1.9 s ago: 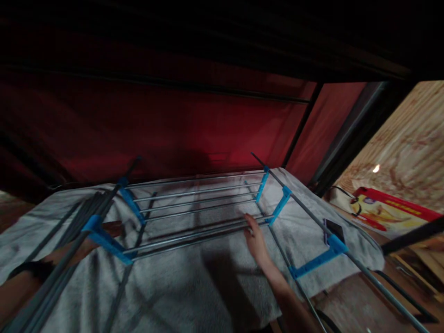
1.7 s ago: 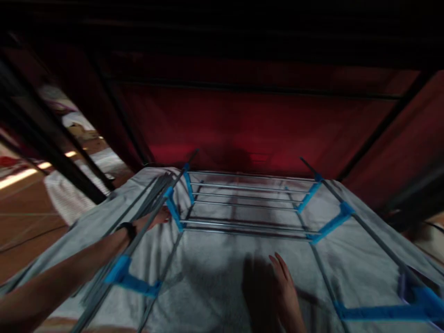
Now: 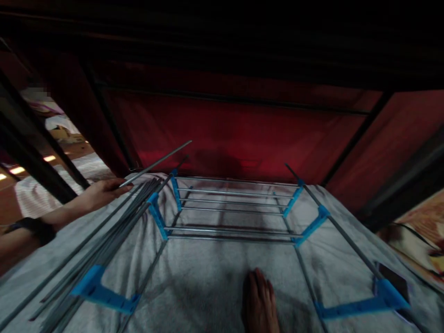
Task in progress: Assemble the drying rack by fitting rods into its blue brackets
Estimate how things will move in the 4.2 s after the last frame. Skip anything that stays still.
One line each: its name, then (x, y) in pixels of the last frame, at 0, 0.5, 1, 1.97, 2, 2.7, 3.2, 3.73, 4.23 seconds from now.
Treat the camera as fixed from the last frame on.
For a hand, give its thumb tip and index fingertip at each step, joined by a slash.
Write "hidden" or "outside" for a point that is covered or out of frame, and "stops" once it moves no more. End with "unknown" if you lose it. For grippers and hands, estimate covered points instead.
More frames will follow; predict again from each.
gray metal rod: (126, 182) (185, 186) (213, 229) (231, 270) (231, 271) (226, 271) (224, 265) stops
left hand: (134, 180)/(131, 185) (203, 195)/(206, 193) (238, 241)/(248, 239) (233, 277)/(238, 272) (232, 276)/(238, 273) (225, 276)/(237, 274) (225, 270)/(236, 267) (218, 272)/(231, 265) (223, 268)/(231, 263)
right hand: (254, 297)/(248, 275) (254, 297)/(251, 275) (255, 299)/(251, 276) (252, 300)/(247, 281) (252, 300)/(248, 282) (268, 287)/(258, 273) (268, 276)/(261, 268) (266, 281)/(256, 270) (267, 279)/(257, 266)

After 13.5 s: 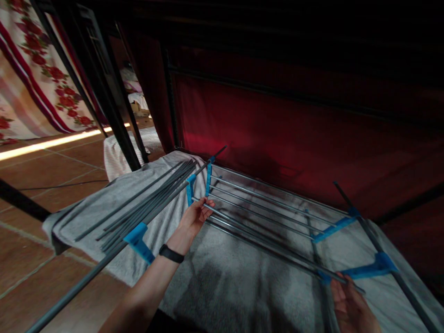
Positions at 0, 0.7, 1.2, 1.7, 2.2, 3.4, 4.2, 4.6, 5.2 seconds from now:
gray metal rod: (262, 239) (262, 241) (254, 255) (257, 261) (251, 254) (241, 247) (246, 244) stops
left hand: (206, 201)/(207, 199) (207, 202)/(209, 201) (202, 215)/(203, 214) (213, 230)/(211, 228) (234, 245)/(233, 250) (243, 257)/(247, 249) (248, 252)/(252, 244) (250, 251)/(253, 242) (253, 248)/(254, 240)

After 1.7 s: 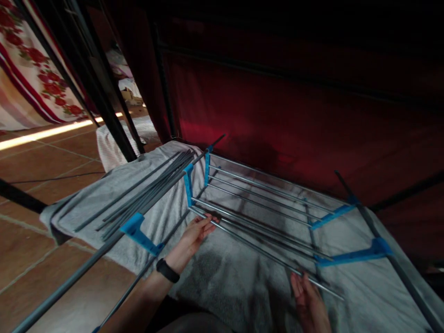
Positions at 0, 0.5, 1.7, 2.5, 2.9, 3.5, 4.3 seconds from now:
gray metal rod: (255, 247) (250, 241) (240, 235) (245, 232) (247, 231) (247, 230) (247, 227)
left hand: (212, 219)/(210, 217) (233, 233)/(232, 237) (242, 244)/(246, 237) (247, 239)/(251, 231) (249, 238)/(252, 229) (251, 236)/(253, 228) (251, 230)/(257, 226)

